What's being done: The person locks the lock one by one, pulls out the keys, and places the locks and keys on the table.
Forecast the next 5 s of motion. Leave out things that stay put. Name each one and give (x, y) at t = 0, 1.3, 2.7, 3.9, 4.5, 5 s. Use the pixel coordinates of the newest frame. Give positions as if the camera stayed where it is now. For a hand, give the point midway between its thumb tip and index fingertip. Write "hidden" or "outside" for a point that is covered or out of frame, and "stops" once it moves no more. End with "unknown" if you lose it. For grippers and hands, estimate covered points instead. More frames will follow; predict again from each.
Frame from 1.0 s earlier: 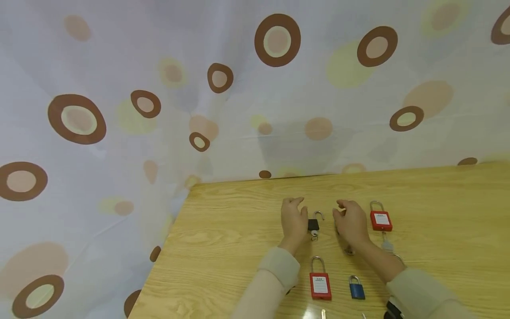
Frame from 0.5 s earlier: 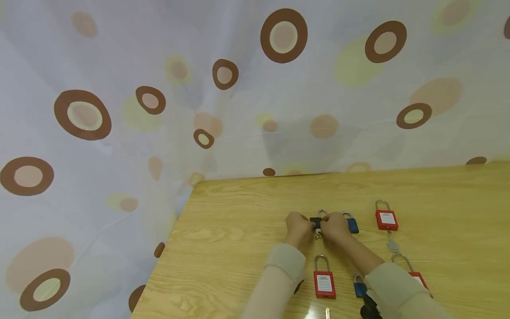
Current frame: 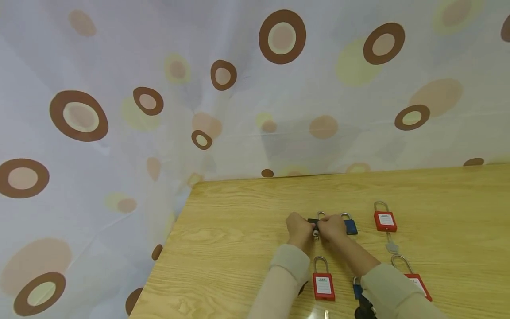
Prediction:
black padlock: (314, 224) (325, 231) (345, 256) (344, 260) (345, 263) (327, 244)
silver keys on a ring: (316, 235) (330, 246) (349, 274) (345, 277) (345, 280) (330, 262)
left hand: (315, 222) (332, 229) (350, 250) (348, 251) (350, 255) (334, 237)
right hand: (324, 222) (334, 224) (342, 229) (344, 237) (344, 242) (339, 243)

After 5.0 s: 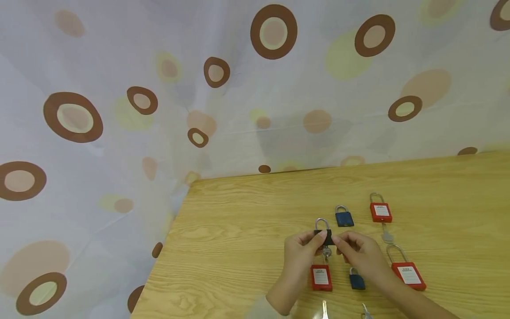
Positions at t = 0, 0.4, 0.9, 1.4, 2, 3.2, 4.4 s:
black padlock: (323, 237) (318, 232) (318, 236) (295, 225) (292, 230) (310, 221) (314, 217)
silver keys on a ring: (326, 253) (322, 248) (322, 252) (315, 255) (317, 239) stops
left hand: (329, 229) (325, 226) (323, 229) (301, 220) (298, 225) (311, 215) (315, 216)
right hand: (335, 235) (327, 243) (326, 250) (321, 255) (323, 242) (323, 216) (318, 219)

